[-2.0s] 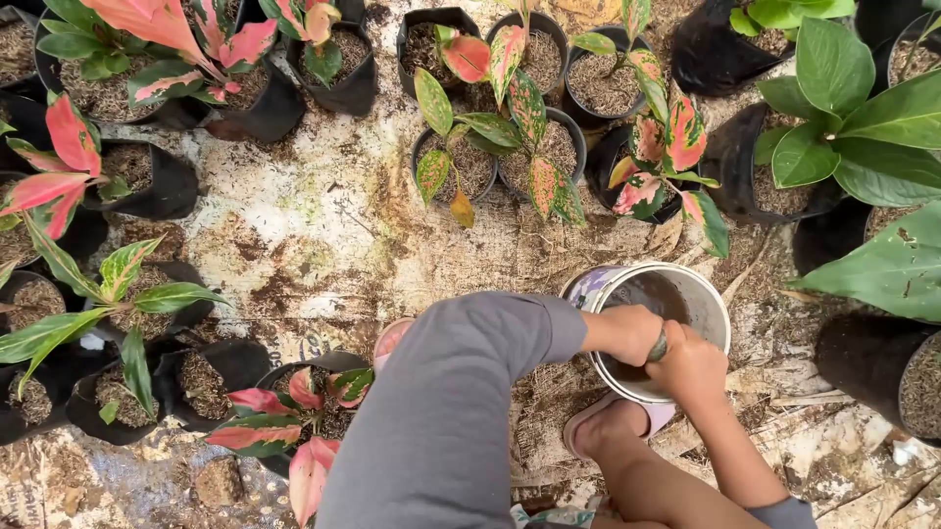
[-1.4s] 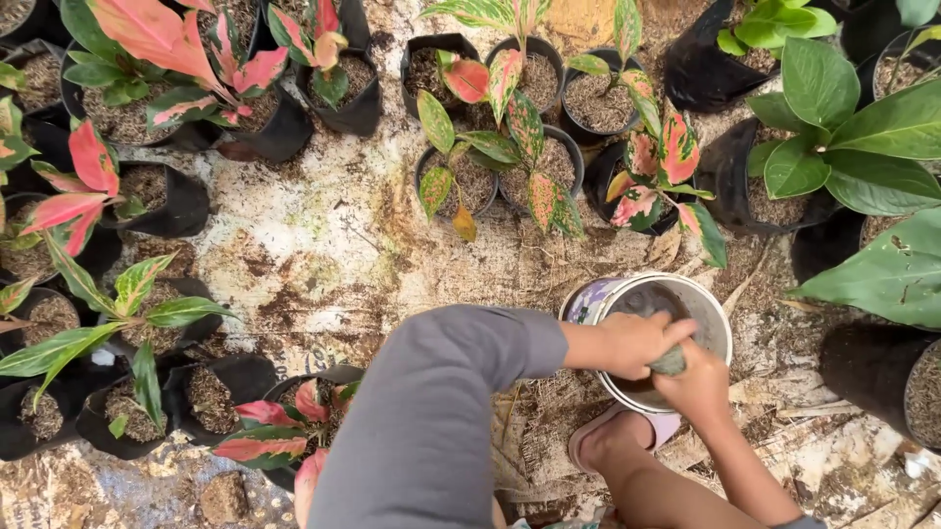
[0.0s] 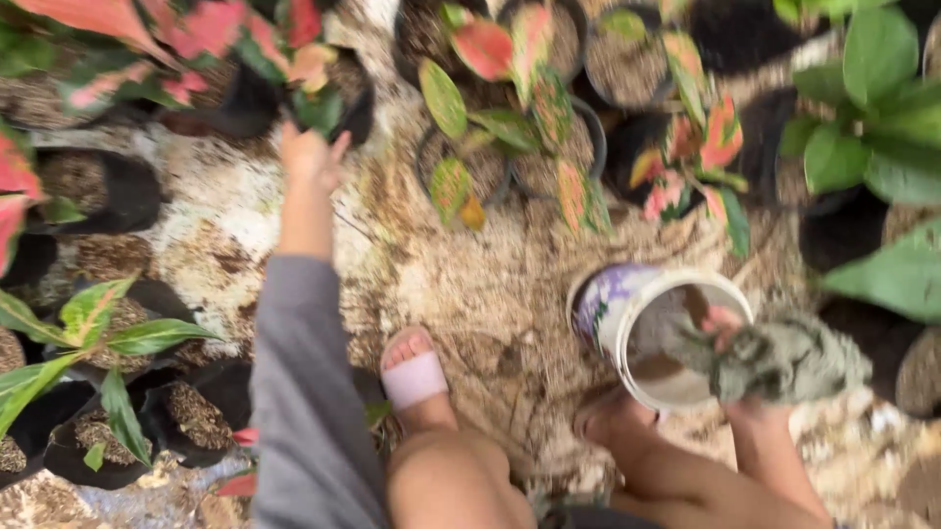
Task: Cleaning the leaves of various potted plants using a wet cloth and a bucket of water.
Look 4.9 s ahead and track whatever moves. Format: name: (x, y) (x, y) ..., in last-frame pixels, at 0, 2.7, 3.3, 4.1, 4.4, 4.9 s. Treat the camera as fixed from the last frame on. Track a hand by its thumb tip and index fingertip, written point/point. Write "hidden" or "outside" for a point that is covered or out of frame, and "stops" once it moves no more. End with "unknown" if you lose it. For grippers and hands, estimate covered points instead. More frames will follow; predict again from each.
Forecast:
gray-green cloth: (779, 360) outside outside (559, 392) (584, 356) (568, 356)
small red-and-green plant in black bag: (324, 91) (580, 331) stops
pink-leaved plant in round black pot: (253, 448) (333, 216) (340, 243) stops
left hand: (323, 133)/(297, 111) (329, 286)/(322, 269) outside (529, 341)/(539, 332) (536, 340)/(549, 337) (507, 336)/(552, 332)
right hand: (787, 331)/(807, 286) outside outside (566, 403)/(562, 379) (588, 373)/(589, 348) (571, 375)/(574, 350)

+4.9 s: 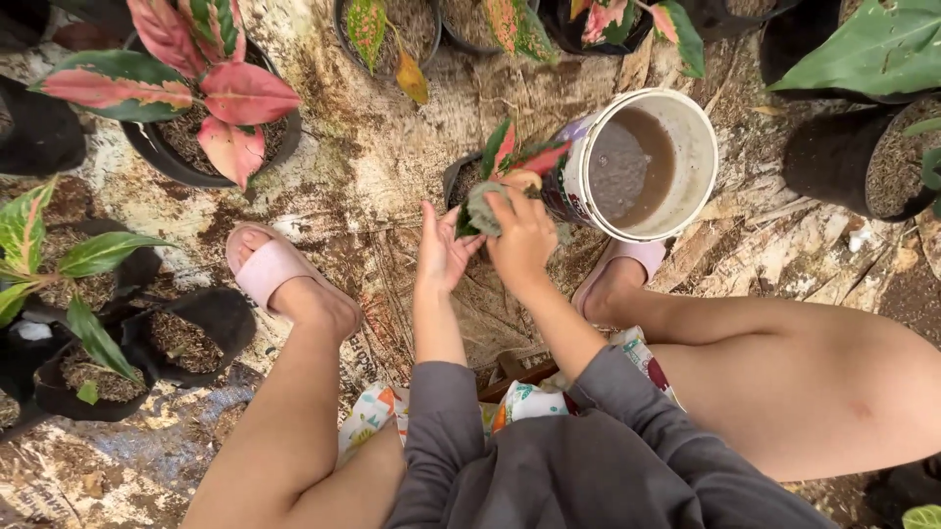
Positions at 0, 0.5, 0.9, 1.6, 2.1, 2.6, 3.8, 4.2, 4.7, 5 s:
gray-green cloth: (487, 207) (489, 265) (492, 241) (486, 246) (490, 253) (619, 303) (478, 237) (467, 229) (471, 240) (478, 275)
small red-and-green plant in black bag: (487, 176) (487, 176) (487, 176) (487, 176) (487, 176) (482, 193) (461, 217) stops
left hand: (421, 197)/(473, 195) (450, 193)/(468, 192) (471, 204)/(467, 194) (479, 207)/(462, 191) (429, 206)/(434, 206) (472, 233)/(472, 243) (460, 236)/(454, 219) (455, 239)/(459, 219) (449, 228)/(465, 219) (447, 227)/(470, 217)
right hand: (495, 229)/(489, 197) (478, 259)/(480, 230) (505, 212)/(490, 215) (509, 197)/(470, 209) (507, 240)/(484, 234) (684, 299)/(613, 292) (498, 262)/(471, 232) (483, 251)/(469, 227) (477, 260)/(472, 225) (482, 290)/(479, 274)

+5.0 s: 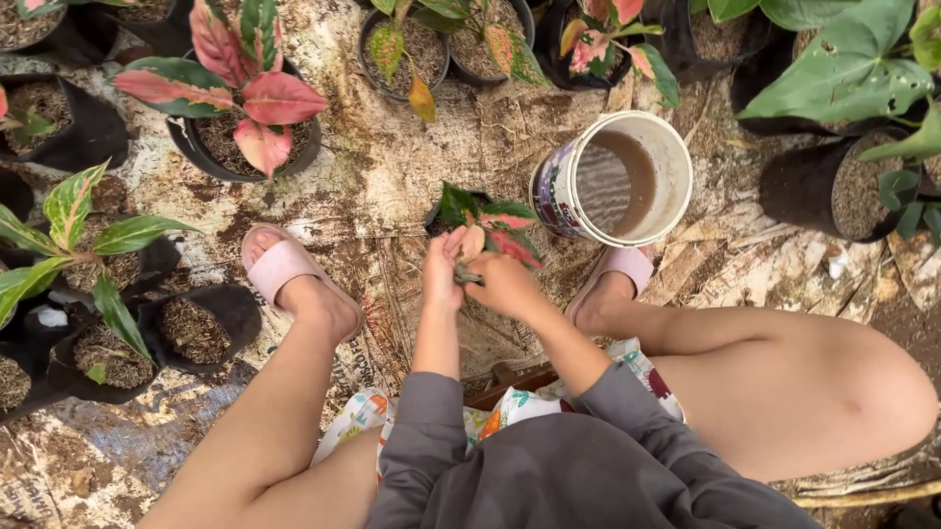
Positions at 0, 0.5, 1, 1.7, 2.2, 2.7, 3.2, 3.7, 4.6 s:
gray-green cloth: (468, 273) (560, 251) (480, 218) (473, 244) (478, 245) (489, 223) (535, 271) (517, 277) (509, 280)
left hand: (442, 231)/(463, 224) (473, 244)/(465, 234) (461, 246)/(462, 236) (438, 233)/(462, 218) (434, 233)/(466, 218) (456, 234)/(468, 232) (474, 233)/(468, 226) (475, 231)/(470, 228) (489, 232)/(450, 229)
right hand: (471, 286)/(469, 273) (549, 240)/(544, 227) (480, 237)/(472, 232) (483, 254)/(467, 248) (494, 262)/(474, 255) (495, 238)/(484, 227) (520, 236)/(519, 240) (475, 232)/(495, 234) (477, 236)/(487, 245)

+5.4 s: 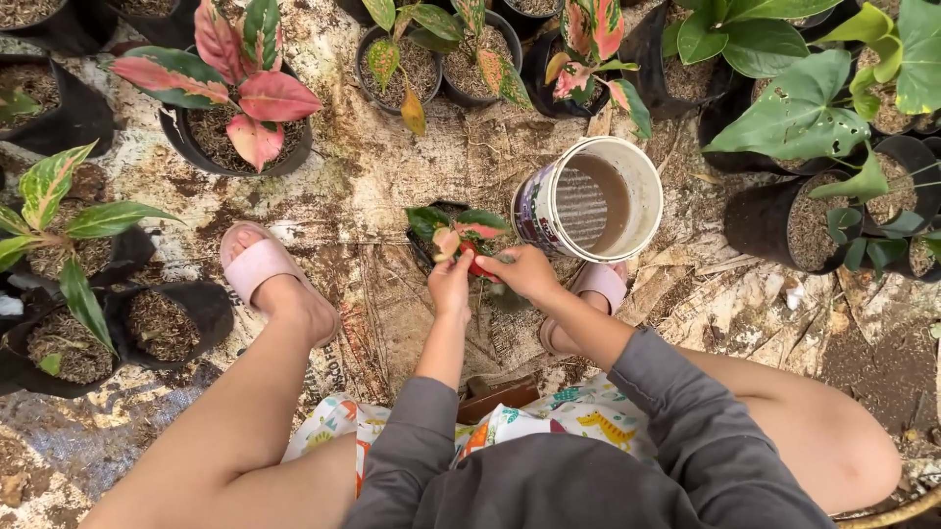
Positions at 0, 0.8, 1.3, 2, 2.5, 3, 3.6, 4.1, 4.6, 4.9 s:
gray-green cloth: (506, 294) (546, 274) (521, 252) (432, 277) (432, 285) (454, 284) (472, 294) (476, 310) (523, 303) (593, 310)
small red-and-green plant in black bag: (447, 237) (449, 234) (423, 249) (419, 255) stops
left hand: (470, 249)/(466, 251) (457, 260)/(423, 248) (387, 283)/(386, 275) (418, 286)/(421, 275) (416, 285)/(423, 272) (406, 278)/(420, 272) (445, 275)/(437, 270) (454, 270)/(438, 283) (423, 275)/(401, 276) (421, 258)/(391, 253)
right hand: (479, 257)/(491, 275) (552, 231)/(545, 242) (528, 210)/(502, 216) (441, 292)/(427, 284) (443, 298)/(425, 297) (444, 309)/(428, 310) (442, 271)/(447, 264) (450, 287)/(452, 292) (514, 324)/(506, 312) (600, 328)/(584, 312)

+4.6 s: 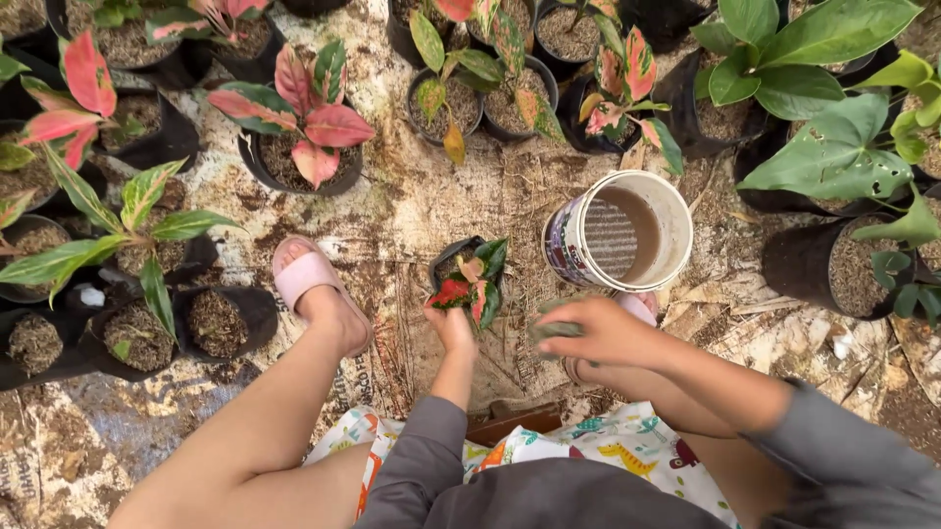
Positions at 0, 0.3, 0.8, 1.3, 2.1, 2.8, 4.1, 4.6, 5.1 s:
gray-green cloth: (556, 326) (625, 338) (638, 319) (606, 317) (633, 272) (656, 305) hidden hidden (603, 274)
small red-and-green plant in black bag: (466, 275) (460, 278) (479, 216) (507, 188) stops
pink-leaved plant in round black pot: (300, 138) (300, 138) (300, 138) (300, 138) (335, 153) (430, 194) stops
long salmon-leaved plant in black bag: (240, 32) (240, 32) (240, 32) (240, 32) (240, 32) (240, 32) (223, 47) (242, 78) (249, 155)
left hand: (461, 292)/(440, 292) (460, 276)/(432, 270) (477, 241)/(472, 230) (437, 213)/(431, 199) (338, 191)/(340, 185) (356, 210)/(329, 178) (228, 58)/(227, 96) (260, 104)/(234, 94) (265, 200)/(257, 179)
right hand: (546, 347)/(539, 334) (632, 356)/(616, 339) (634, 360)/(611, 338) (623, 352)/(601, 320) (652, 311)/(637, 275) (680, 327)/(666, 262) unknown

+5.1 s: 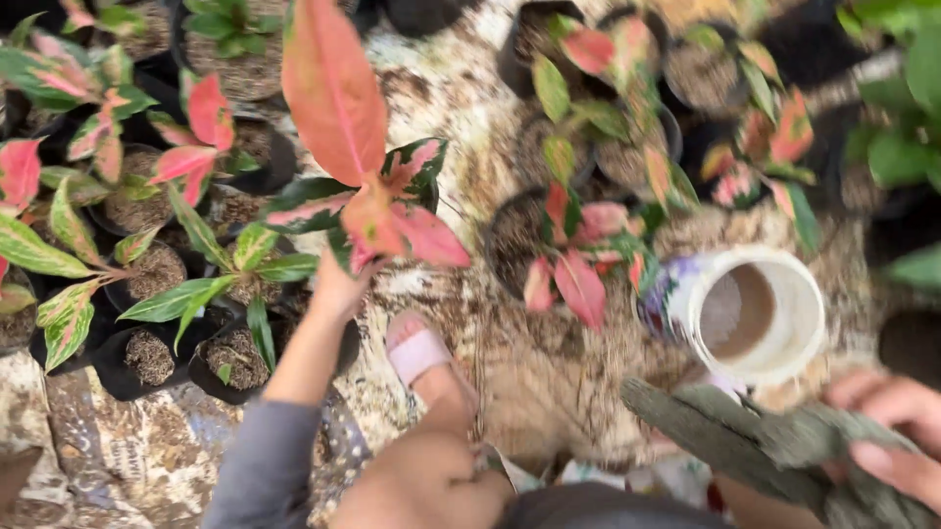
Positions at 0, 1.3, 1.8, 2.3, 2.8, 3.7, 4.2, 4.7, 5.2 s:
gray-green cloth: (765, 438) outside (683, 460) (593, 389) (595, 436) (596, 443) (593, 448) (644, 443) (628, 438)
long salmon-leaved plant in black bag: (375, 206) (571, 361) stops
left hand: (382, 250)/(375, 224) (509, 370)/(506, 353) (595, 421)/(580, 393) (588, 420)/(576, 386) (573, 410)/(573, 383) (555, 401)/(570, 383) (555, 404)/(572, 387) (604, 428)/(573, 393) (587, 436)/(598, 377)
right hand: (866, 457)/(859, 434) outside/(789, 507) (676, 443)/(666, 422) (609, 405)/(591, 390) (619, 452)/(587, 435) (623, 467)/(590, 445) (618, 473)/(586, 452) (645, 412)/(632, 405) (626, 390)/(620, 392)

